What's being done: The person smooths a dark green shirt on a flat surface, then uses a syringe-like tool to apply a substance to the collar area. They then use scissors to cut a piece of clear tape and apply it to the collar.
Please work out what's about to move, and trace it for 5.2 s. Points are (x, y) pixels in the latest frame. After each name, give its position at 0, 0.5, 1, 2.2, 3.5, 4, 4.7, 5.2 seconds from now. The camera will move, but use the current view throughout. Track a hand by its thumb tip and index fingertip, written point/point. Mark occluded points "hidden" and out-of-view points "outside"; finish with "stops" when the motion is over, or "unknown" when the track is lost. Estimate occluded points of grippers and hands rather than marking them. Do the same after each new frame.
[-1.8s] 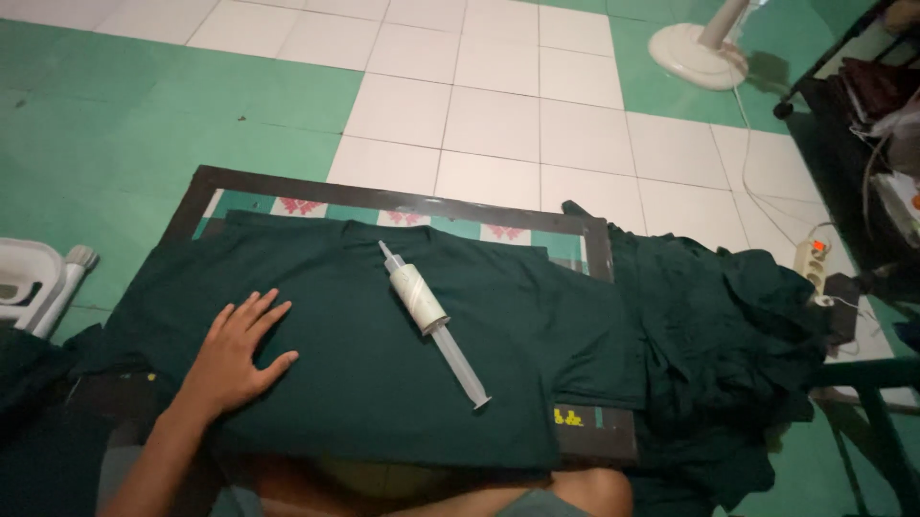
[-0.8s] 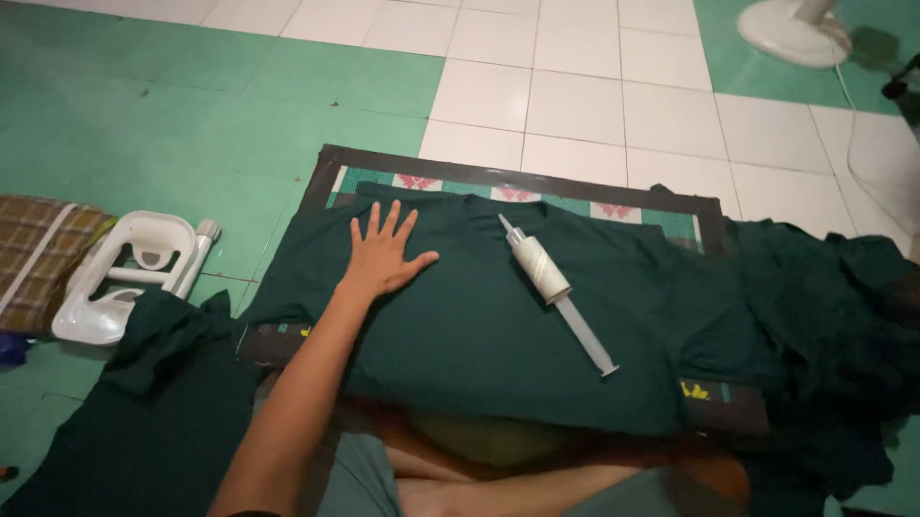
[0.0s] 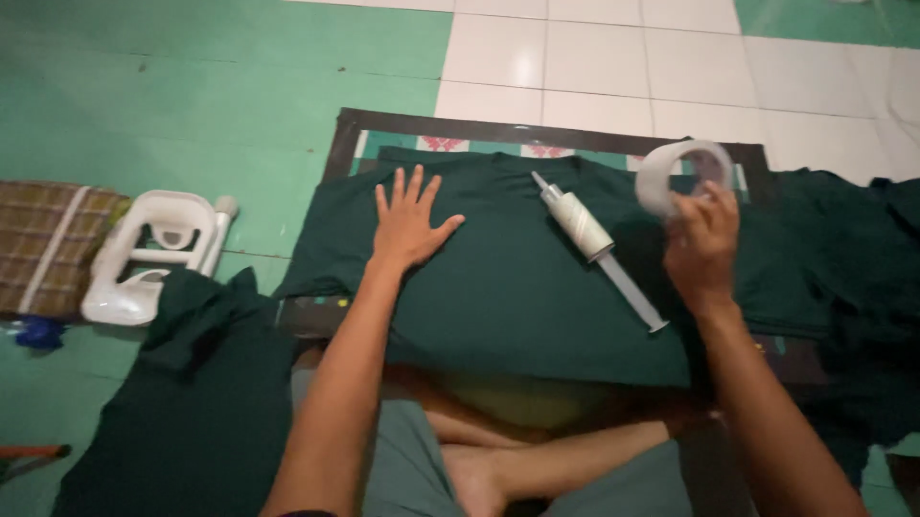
large plastic syringe with white roll on it: (597, 247) (597, 247) (612, 232) (436, 135) stops
roll of clear tape: (684, 178) (489, 246) (451, 238) (410, 210) (483, 192) (483, 175) (560, 156) (552, 157)
blue thread snips: hidden hidden hidden hidden hidden (287, 480) (496, 104) (525, 127)
left hand: (462, 218)/(439, 180) (502, 293)/(478, 206) (445, 249)/(441, 223) (371, 221)/(403, 210) (318, 464)/(324, 474) (285, 477)/(280, 462) (509, 119)/(525, 109) (540, 147)/(544, 149)
right hand: (678, 218)/(672, 197) (503, 291)/(499, 257) (628, 256)/(632, 227) (447, 137)/(444, 107) (519, 174)/(486, 170) (522, 146)/(476, 156) (589, 164)/(591, 132) (588, 138)/(575, 123)

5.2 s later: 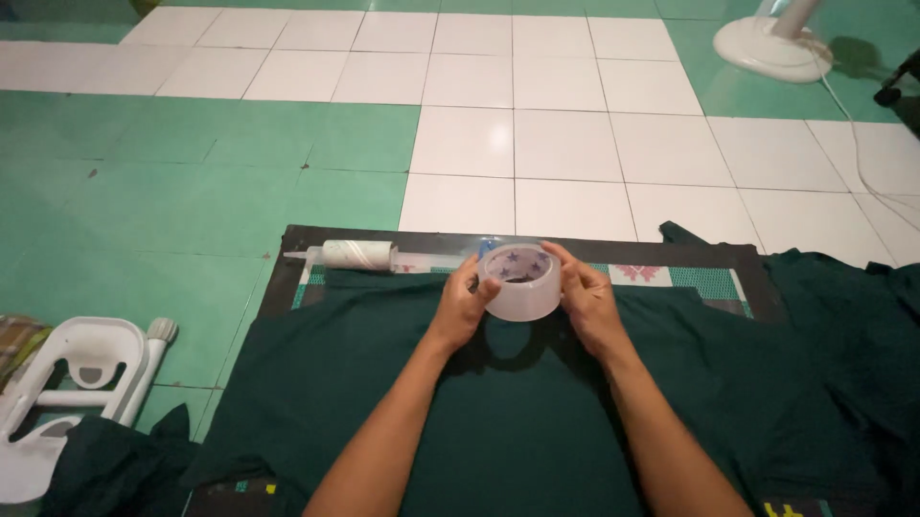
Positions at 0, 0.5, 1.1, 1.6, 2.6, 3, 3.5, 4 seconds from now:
roll of clear tape: (520, 281) (520, 290) (540, 281) (529, 270) (595, 250) (625, 245) (608, 248) (601, 252)
blue thread snips: (486, 250) (490, 255) (499, 287) (470, 244) (512, 353) (487, 262) (387, 246) (411, 246)
left hand: (504, 277)/(511, 269) (472, 258)/(486, 298) (551, 325)/(520, 270) (489, 270)/(496, 239) (535, 313)/(531, 331) (489, 269)/(494, 263) (386, 259)/(378, 225) (411, 254)/(402, 238)
right hand: (560, 261)/(543, 241) (555, 287)/(541, 254) (579, 259)/(560, 238) (563, 293)/(568, 234) (652, 234)/(591, 229) (676, 238)/(617, 227) (659, 236)/(607, 226) (651, 244)/(599, 225)

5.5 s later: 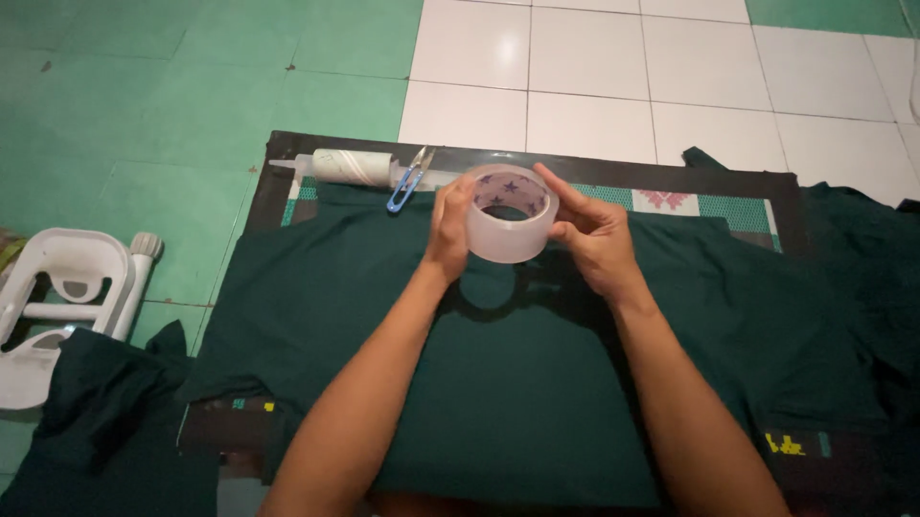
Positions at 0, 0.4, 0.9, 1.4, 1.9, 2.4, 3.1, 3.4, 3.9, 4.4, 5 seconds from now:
roll of clear tape: (509, 214) (516, 205) (555, 163) (553, 199) (555, 213) (569, 211) (558, 217) (566, 206) (546, 184) (523, 175) (528, 222)
left hand: (474, 173)/(502, 199) (469, 168)/(485, 214) (532, 206)/(506, 145) (543, 230)/(510, 165) (535, 218)/(545, 194) (529, 220)/(540, 189) (522, 228)/(545, 213) (529, 216)/(533, 165) (515, 193)/(508, 146) (537, 214)/(489, 142) (499, 192)/(525, 179)
right hand: (545, 232)/(547, 171) (546, 235)/(572, 160) (585, 190)/(550, 189) (620, 184)/(558, 159) (605, 192)/(549, 166) (629, 177)/(550, 174) (602, 199)/(547, 170) (621, 185)/(560, 156) (586, 215)/(592, 143) (544, 210)/(555, 170) (562, 239)/(560, 192)

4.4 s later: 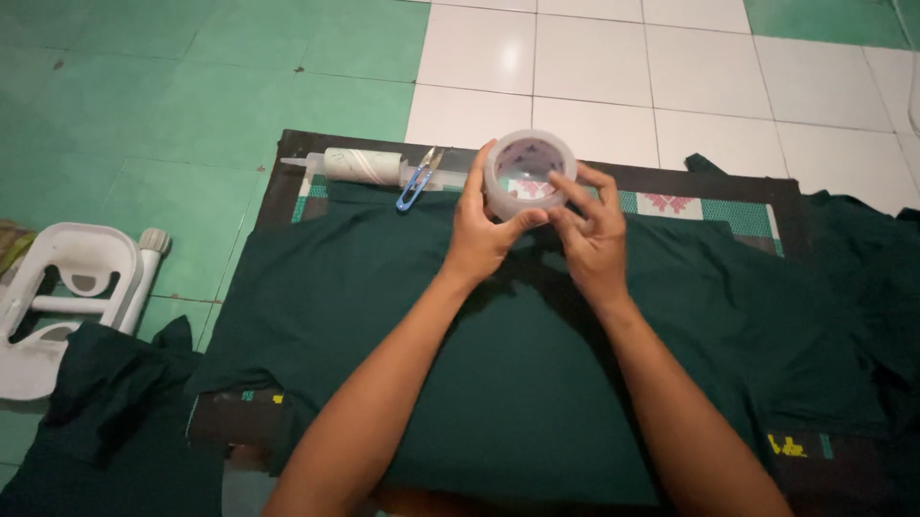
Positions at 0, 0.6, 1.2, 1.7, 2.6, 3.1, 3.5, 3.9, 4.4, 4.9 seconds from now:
roll of clear tape: (530, 175) (535, 221) (521, 231) (535, 222) (533, 226) (534, 225) (520, 224) (476, 186) (540, 217) (528, 225)
left hand: (544, 213)/(497, 142) (508, 191)/(532, 179) (490, 169)/(546, 195) (511, 173)/(541, 205) (489, 171)/(527, 186) (539, 205)/(536, 214) (464, 197)/(500, 197) (417, 174)/(490, 153) (495, 172)/(547, 182) (492, 166)/(543, 188)
right hand: (551, 209)/(562, 171) (567, 238)/(566, 192) (573, 236)/(559, 210) (565, 236)/(553, 208) (580, 231)/(564, 208) (571, 229)/(564, 209) (666, 213)/(662, 192) (766, 178)/(783, 166) (584, 228)/(571, 197) (573, 233)/(558, 207)

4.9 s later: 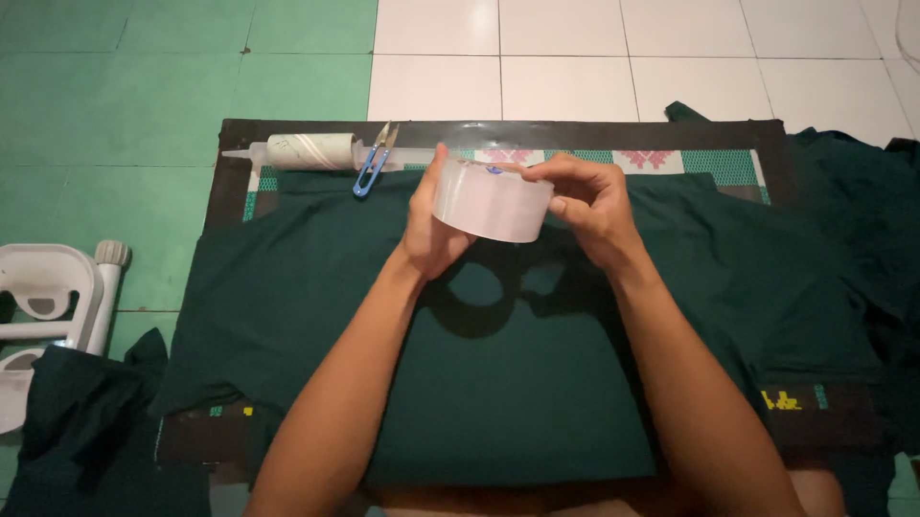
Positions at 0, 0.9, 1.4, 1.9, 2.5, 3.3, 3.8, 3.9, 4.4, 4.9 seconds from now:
roll of clear tape: (492, 200) (499, 175) (466, 189) (464, 192) (469, 198) (466, 202) (469, 206) (469, 205) (470, 209) (468, 238)
left hand: (445, 137)/(503, 157) (447, 155)/(481, 124) (426, 167)/(456, 124) (427, 171)/(460, 131) (432, 174)/(466, 136) (429, 175)/(471, 139) (430, 174)/(471, 139) (430, 175)/(472, 140) (438, 174)/(483, 147) (462, 188)/(510, 192)
right hand: (541, 204)/(524, 176) (546, 164)/(534, 138) (514, 201)/(517, 158) (510, 206)/(520, 166) (514, 213)/(523, 173) (516, 205)/(523, 180) (516, 204)/(523, 181) (515, 205)/(524, 181) (517, 203)/(525, 191) (508, 242)/(504, 232)

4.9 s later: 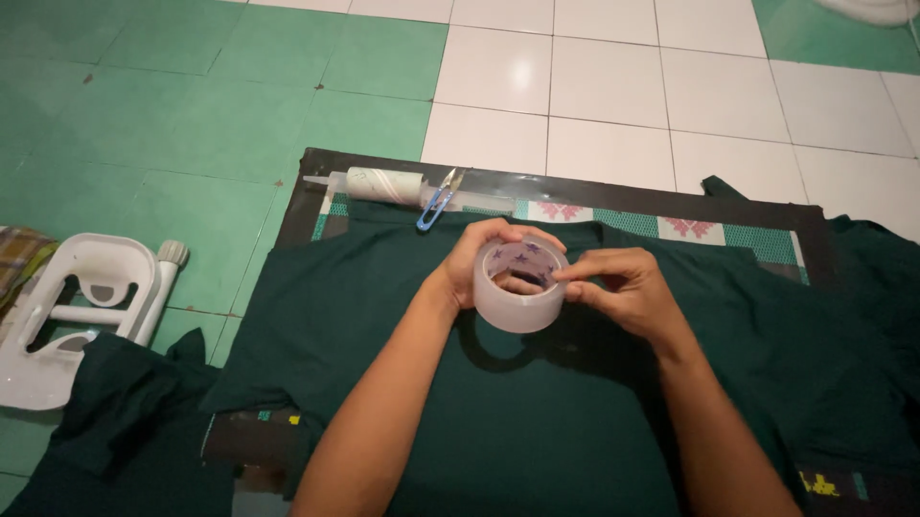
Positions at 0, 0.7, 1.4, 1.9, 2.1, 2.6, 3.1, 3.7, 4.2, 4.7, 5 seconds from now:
roll of clear tape: (520, 283) (520, 284) (520, 271) (518, 265) (518, 265) (516, 265) (514, 264) (518, 262) stops
left hand: (518, 235)/(560, 244) (519, 239)/(560, 248) (506, 223)/(554, 216) (493, 223)/(544, 211) (493, 222)/(546, 210) (492, 223)/(546, 210) (491, 223)/(542, 210) (493, 221)/(547, 206) (492, 222)/(542, 203) (497, 217)/(540, 199) (503, 218)/(544, 202)
right hand: (563, 291)/(559, 281) (559, 293)/(551, 284) (559, 280)/(574, 266) (556, 275)/(567, 262) (557, 273)/(566, 261) (555, 273)/(564, 263) (551, 270)/(560, 267) (554, 267)/(566, 262) (563, 259)/(570, 255) (568, 252)/(569, 252) (570, 253)/(574, 257)

